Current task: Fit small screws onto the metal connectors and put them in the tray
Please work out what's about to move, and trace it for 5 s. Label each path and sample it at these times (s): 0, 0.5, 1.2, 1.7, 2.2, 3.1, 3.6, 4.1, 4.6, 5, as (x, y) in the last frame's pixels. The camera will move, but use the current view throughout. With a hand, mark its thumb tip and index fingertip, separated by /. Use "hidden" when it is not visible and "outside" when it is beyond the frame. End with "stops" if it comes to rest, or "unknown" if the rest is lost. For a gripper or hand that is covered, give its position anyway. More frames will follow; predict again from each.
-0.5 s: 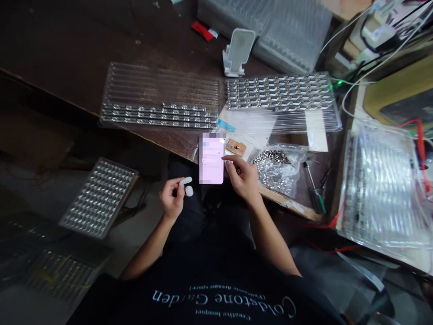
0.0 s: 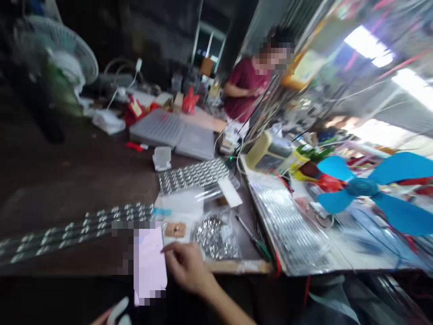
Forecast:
white earbud case: (121, 315) (123, 302) (121, 310) (122, 312) (123, 314) (119, 309) stops
left hand: (115, 303)/(115, 302) (111, 311)/(114, 300) (112, 305)/(114, 297) unknown
right hand: (169, 249)/(160, 251) (168, 247)/(161, 250) (167, 246)/(161, 248) (170, 246)/(162, 251) (176, 246)/(168, 245) (188, 228)/(193, 221) (189, 228)/(192, 220) (191, 226)/(191, 219) (198, 225)/(194, 222) (196, 225)/(194, 220)

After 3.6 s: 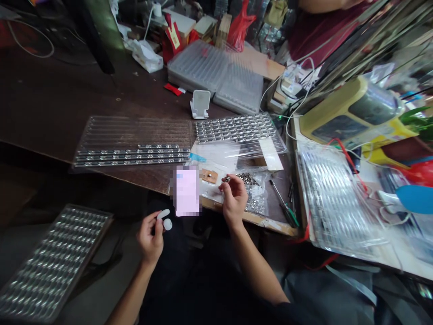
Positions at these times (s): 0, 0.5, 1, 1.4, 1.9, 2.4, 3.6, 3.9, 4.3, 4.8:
right hand: (223, 181)/(226, 176) (225, 180)/(225, 174) (232, 181)/(228, 177) (231, 180)/(228, 176) (222, 181)/(225, 174) (220, 183)/(225, 179) (220, 184)/(223, 179) (221, 184)/(222, 179) (220, 185)/(222, 179) (206, 198)/(193, 200)

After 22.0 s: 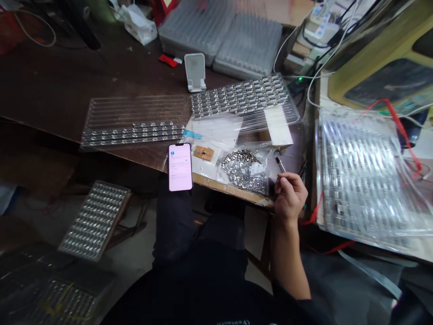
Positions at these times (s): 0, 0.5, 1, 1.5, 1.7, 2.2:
smartphone with lit screen: (180, 167) (180, 167) (180, 167) (180, 166) (180, 175) (182, 184)

